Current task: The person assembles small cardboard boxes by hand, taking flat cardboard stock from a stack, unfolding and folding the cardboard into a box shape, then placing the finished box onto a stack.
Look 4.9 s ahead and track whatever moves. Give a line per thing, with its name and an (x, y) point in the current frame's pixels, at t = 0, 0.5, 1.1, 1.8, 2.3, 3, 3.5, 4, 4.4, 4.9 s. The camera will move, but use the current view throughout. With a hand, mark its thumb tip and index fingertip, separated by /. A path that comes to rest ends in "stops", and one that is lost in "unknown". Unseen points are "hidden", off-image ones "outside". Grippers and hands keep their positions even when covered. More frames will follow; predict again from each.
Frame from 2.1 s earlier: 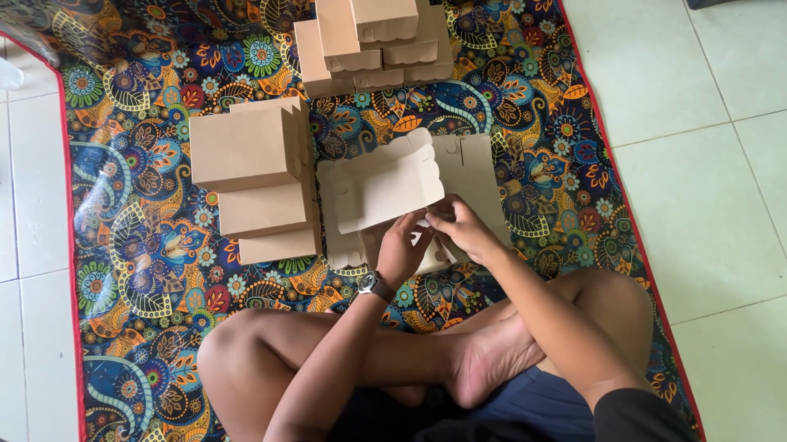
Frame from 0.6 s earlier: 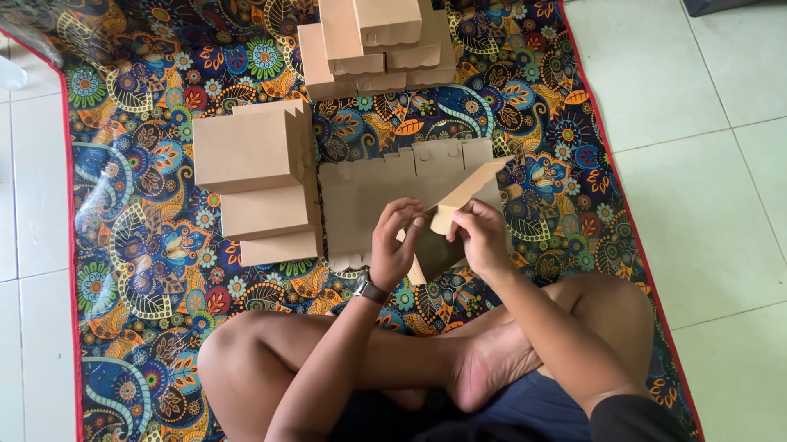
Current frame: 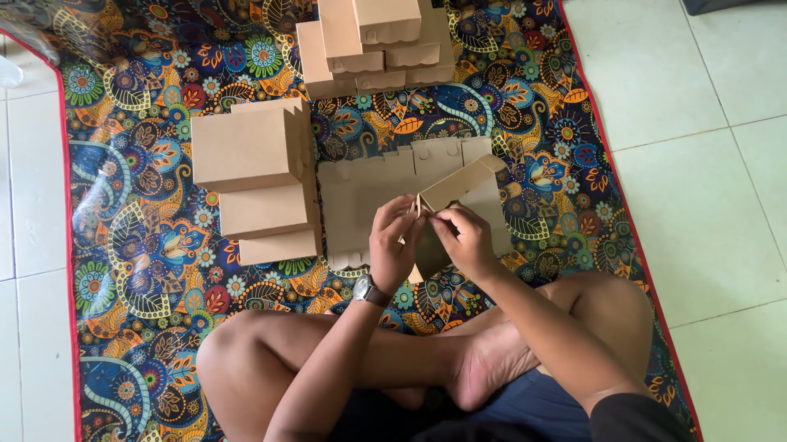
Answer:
brown cardboard box with scalloped lid: (440, 221) (440, 221) (443, 216) (440, 220) (438, 221) (437, 219) (438, 219) (416, 221) (419, 204) (402, 207)
left hand: (423, 217)/(420, 216) (423, 217)/(420, 216) (425, 220)/(427, 211) (415, 213)/(413, 211) (418, 216)/(417, 216) (422, 215)/(418, 214) (427, 223)/(409, 207) (371, 198)/(370, 189) (398, 208)/(390, 207) (419, 218)/(413, 220)
right hand: (431, 218)/(434, 220) (430, 216)/(433, 221) (427, 218)/(441, 222) (429, 220)/(433, 223) (429, 214)/(435, 221) (429, 217)/(430, 221) (426, 221)/(429, 221) (450, 193)/(471, 190) (461, 195)/(459, 199) (436, 217)/(440, 220)

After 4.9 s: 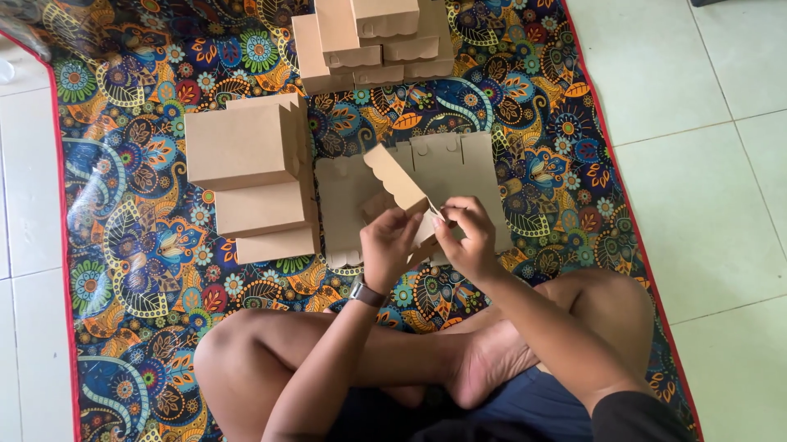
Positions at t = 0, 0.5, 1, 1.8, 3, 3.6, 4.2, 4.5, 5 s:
brown cardboard box with scalloped lid: (400, 206) (396, 204) (398, 203) (397, 205) (404, 198) (419, 200) (409, 206) stops
left hand: (417, 217)/(411, 219) (424, 220)/(429, 216) (418, 219)/(418, 216) (423, 219)/(422, 219) (418, 256)/(415, 249) (426, 239)/(429, 222) (378, 202)/(366, 176) (364, 209)/(370, 184) (370, 216)/(378, 198)
right hand: (435, 216)/(439, 220) (432, 216)/(436, 220) (432, 215)/(436, 218) (433, 215)/(434, 217) (432, 206)/(446, 189) (452, 191)/(459, 176) (454, 208)/(447, 158) (462, 190)/(443, 162) (459, 207)/(439, 184)

